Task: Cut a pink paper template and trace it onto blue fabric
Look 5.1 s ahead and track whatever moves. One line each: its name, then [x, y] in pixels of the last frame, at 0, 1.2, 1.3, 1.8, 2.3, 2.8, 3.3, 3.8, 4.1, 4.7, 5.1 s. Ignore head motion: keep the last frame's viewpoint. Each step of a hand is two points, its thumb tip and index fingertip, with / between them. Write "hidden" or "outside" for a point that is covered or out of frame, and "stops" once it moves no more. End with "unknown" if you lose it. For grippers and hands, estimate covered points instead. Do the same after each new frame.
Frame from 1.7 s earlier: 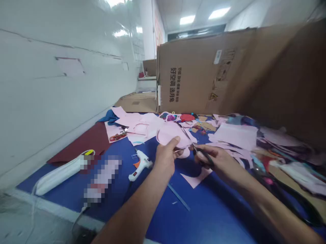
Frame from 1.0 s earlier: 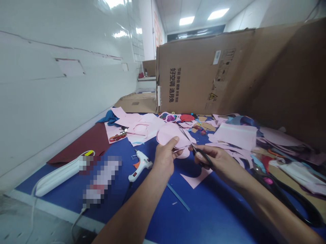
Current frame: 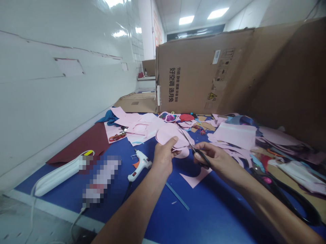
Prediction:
right hand: [193, 153]/[193, 152] [193, 155]/[195, 152] [193, 155]/[194, 153] [193, 155]/[194, 153] [192, 155]/[194, 152] [191, 156]/[193, 152] [191, 157]/[193, 152] [192, 155]/[194, 152] [191, 157]/[194, 153] stops

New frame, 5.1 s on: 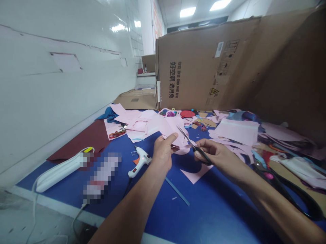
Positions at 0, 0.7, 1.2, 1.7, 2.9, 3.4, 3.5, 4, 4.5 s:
right hand: [191, 155]/[195, 149] [191, 154]/[195, 150] [190, 156]/[194, 150] [192, 152]/[195, 149] [195, 149]/[195, 149] [191, 153]/[194, 150] stops

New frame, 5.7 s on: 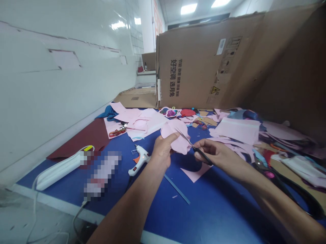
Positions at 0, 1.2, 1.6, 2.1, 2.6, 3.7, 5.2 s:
pink paper template: [176, 132] [176, 132] [176, 132] [179, 135] [180, 134] stops
right hand: [191, 152]/[195, 151] [192, 153]/[194, 151] [192, 152]/[194, 150] [192, 154]/[194, 149] [194, 151]/[194, 149] [199, 149]/[195, 152] [200, 145]/[194, 151]

